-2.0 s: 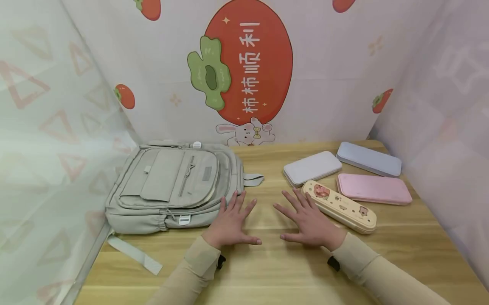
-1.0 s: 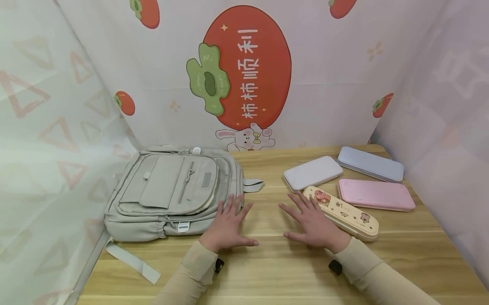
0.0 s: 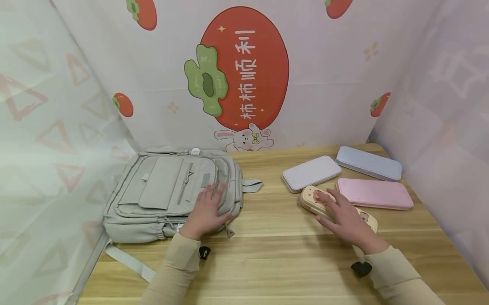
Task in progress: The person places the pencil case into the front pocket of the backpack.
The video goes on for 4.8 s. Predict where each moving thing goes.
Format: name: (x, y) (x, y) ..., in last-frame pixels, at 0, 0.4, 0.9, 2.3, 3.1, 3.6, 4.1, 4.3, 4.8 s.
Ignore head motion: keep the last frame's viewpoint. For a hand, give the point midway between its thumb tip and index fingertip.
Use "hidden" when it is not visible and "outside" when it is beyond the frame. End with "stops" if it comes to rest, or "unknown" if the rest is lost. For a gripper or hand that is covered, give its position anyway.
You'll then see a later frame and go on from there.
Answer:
cream cartoon pencil case: (338, 212) (338, 212) (338, 212) (339, 212) (340, 210) (339, 208) (323, 197) (311, 193) (285, 190)
left hand: (228, 199) (221, 190) (209, 186) (207, 196) (198, 187) (188, 181) (182, 178) (182, 177) (187, 177)
right hand: (318, 207) (341, 207) (369, 209) (365, 222) (374, 216) (375, 214) (355, 199) (343, 194) (315, 188)

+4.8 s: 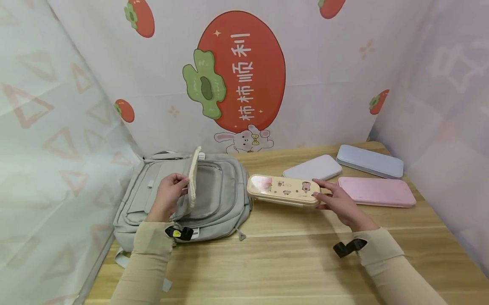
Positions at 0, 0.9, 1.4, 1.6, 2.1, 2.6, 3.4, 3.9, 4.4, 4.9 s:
cream cartoon pencil case: (283, 190) (242, 195) (228, 197) (225, 198) (216, 199) (210, 199) (206, 201) (205, 201) stops
right hand: (315, 187) (272, 187) (255, 188) (252, 189) (241, 190) (233, 190) (223, 193) (215, 196) (214, 198) (233, 191)

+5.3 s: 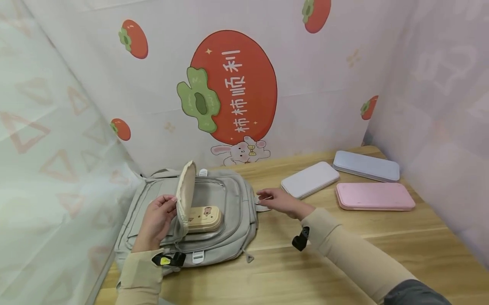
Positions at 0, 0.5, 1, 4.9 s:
right hand: (257, 199) (282, 197) (312, 192) (411, 203)

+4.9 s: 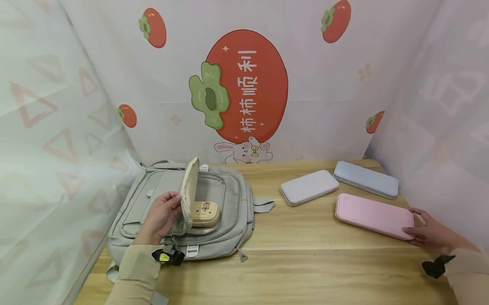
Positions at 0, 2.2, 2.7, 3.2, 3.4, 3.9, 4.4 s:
pink pencil case: (375, 216) (346, 199) (342, 190) (329, 187) (324, 186) (312, 183) (297, 181)
right hand: (406, 217) (384, 200) (377, 191) unknown

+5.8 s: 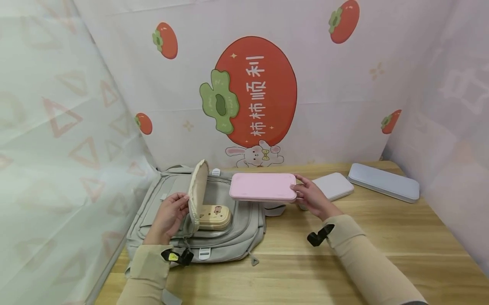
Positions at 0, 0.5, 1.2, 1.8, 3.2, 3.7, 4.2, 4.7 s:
pink pencil case: (263, 187) (251, 189) (243, 196) (234, 196) (215, 194) stops
right hand: (292, 181) (280, 183) (270, 191) (260, 192) (232, 192) (229, 195) (237, 196) (259, 189)

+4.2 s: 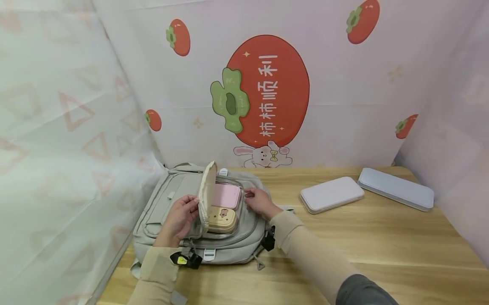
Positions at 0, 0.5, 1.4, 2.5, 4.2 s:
right hand: (244, 196) (267, 190) (320, 185) (361, 189) (356, 200)

